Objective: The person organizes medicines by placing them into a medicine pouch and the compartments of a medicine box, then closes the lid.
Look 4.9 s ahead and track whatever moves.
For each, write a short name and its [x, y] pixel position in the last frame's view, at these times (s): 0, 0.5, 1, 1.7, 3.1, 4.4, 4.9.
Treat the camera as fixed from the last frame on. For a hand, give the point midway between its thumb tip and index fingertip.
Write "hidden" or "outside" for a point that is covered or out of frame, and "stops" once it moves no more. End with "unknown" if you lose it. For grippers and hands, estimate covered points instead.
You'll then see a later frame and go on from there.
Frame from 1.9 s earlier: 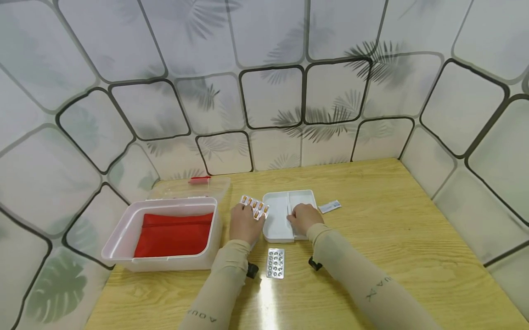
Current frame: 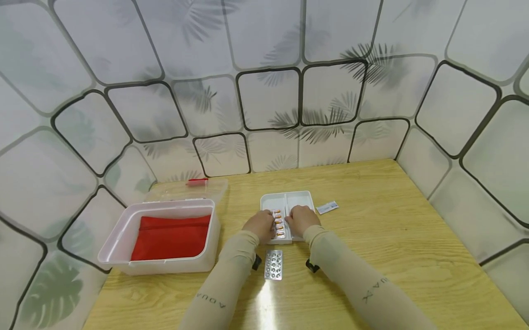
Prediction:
silver blister pack of tablets: [274, 265] [274, 265] [274, 265] [274, 265] [274, 264] [298, 264] [297, 266]
left hand: [272, 231] [273, 221] [260, 216] [261, 227] [263, 236] stops
right hand: [288, 220] [288, 220] [289, 221] [290, 221] [279, 258] [299, 259] [298, 260]

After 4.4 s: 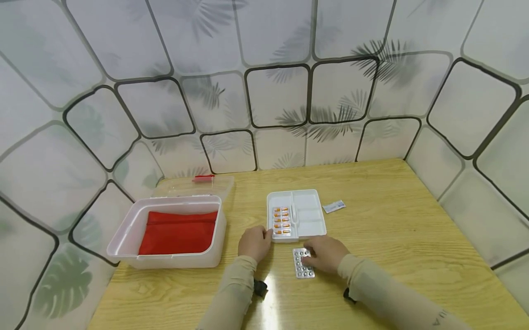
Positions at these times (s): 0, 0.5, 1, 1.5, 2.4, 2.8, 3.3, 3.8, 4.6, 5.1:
silver blister pack of tablets: [303, 263] [303, 266] [306, 260] [308, 250] [317, 206] [319, 196] [314, 197] [307, 198] stops
left hand: [270, 235] [270, 235] [270, 235] [270, 235] [270, 234] [270, 235] [270, 225] [277, 224] unknown
right hand: [305, 258] [304, 259] [306, 248] [312, 239] [329, 203] [328, 194] [322, 195] [315, 196] [318, 196] [320, 197]

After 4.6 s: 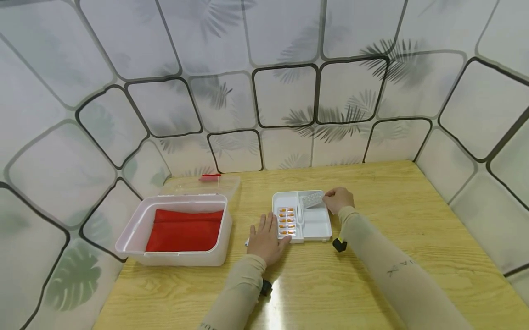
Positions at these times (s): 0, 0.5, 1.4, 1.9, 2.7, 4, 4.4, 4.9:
narrow wrapped bandage: [340, 209] [340, 209] [340, 209] [340, 209] [339, 209] [342, 206] [335, 206] [325, 211]
right hand: [324, 197] [326, 198] [363, 202] [360, 202] [346, 204] [349, 200] [343, 199] [332, 204]

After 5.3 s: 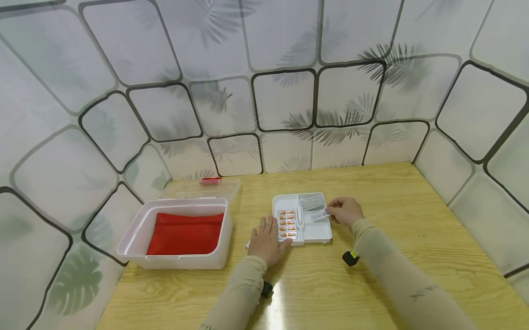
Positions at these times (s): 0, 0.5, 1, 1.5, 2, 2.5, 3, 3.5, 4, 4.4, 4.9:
small square sachet: [248, 246] [248, 246] [248, 246] [248, 246] [248, 246] [254, 245] [259, 244] [258, 243] [261, 243] [261, 240] [272, 230]
right hand: [326, 209] [322, 211] [324, 213] [325, 213] [327, 216] [328, 216] [332, 216] [334, 217] [334, 217] [333, 217] [329, 217]

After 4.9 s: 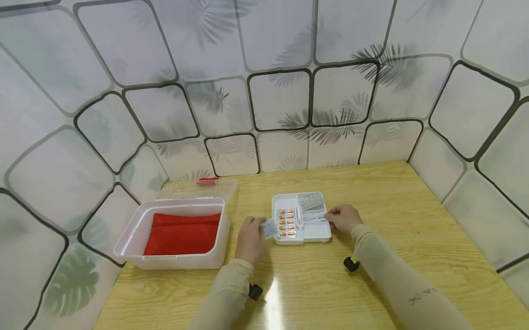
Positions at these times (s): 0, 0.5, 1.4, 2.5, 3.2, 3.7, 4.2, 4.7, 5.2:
small square sachet: [269, 229] [294, 228] [314, 229] [317, 232] [318, 232] [318, 232] hidden hidden hidden
left hand: [264, 223] [288, 220] [309, 220] [311, 228] [245, 205] [172, 204] [144, 219] [144, 223] [129, 233]
right hand: [326, 216] [323, 217] [323, 216] [323, 216] [328, 216] [315, 213] [299, 218] stops

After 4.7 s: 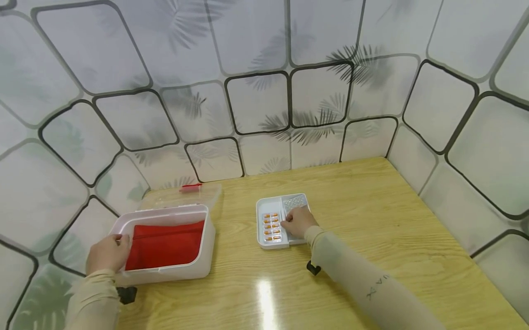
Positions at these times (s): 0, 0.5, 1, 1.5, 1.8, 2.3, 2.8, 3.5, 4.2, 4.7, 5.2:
blister pack of orange capsules: [272, 227] [272, 227] [272, 228] [277, 228] [286, 227] [299, 224] [307, 224] [321, 222] [328, 201] [299, 206] [273, 215]
silver blister pack of tablets: [294, 203] [294, 203] [294, 203] [298, 202] [307, 200] [318, 198] [326, 197] [337, 195] [353, 181] [319, 177] [300, 184]
white compartment tray: [285, 221] [285, 221] [285, 221] [290, 221] [299, 219] [311, 217] [320, 216] [333, 214] [344, 195] [313, 197] [290, 207]
white medicine box with clear lid: [160, 245] [159, 245] [170, 242] [189, 239] [203, 237] [227, 235] [246, 232] [261, 230] [265, 229] [280, 229] [295, 228]
left hand: [123, 235] [107, 247] [117, 244] [135, 241] [149, 241] [174, 238] [196, 235] [210, 232] [222, 237] [238, 236] [253, 233]
right hand: [283, 224] [284, 224] [285, 225] [291, 225] [301, 222] [313, 219] [323, 218] [336, 213] [347, 196] [319, 198] [293, 208]

